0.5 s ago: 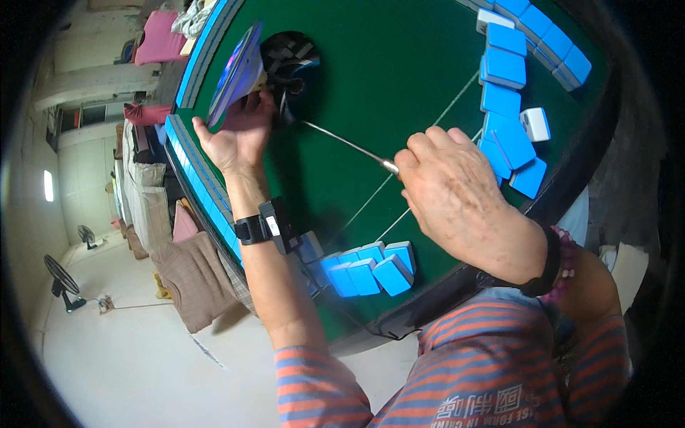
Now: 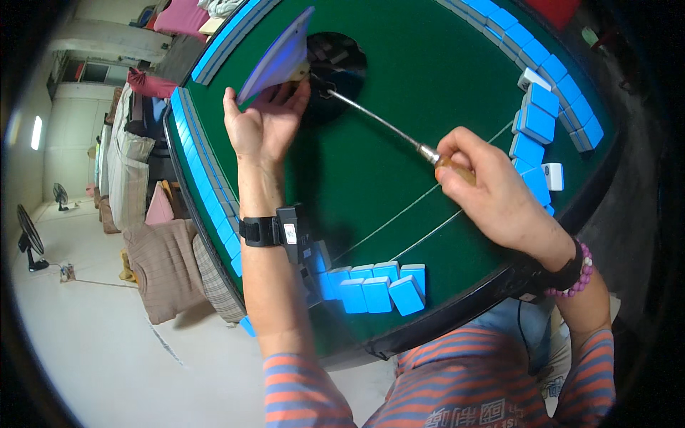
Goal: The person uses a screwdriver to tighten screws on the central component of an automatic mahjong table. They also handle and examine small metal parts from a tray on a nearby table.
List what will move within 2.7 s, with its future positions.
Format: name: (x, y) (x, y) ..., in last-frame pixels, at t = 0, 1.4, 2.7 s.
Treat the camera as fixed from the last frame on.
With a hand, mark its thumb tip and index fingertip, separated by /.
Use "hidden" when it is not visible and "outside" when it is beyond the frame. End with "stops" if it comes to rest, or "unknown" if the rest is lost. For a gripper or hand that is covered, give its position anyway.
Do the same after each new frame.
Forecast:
wooden-handled screwdriver: (425, 151) (390, 107) (376, 100)
left hand: (229, 85)/(283, 69) (255, 76)/(282, 61) (253, 81)/(273, 73)
right hand: (444, 171)/(446, 162) (411, 122)/(404, 105) (393, 114)/(396, 111)

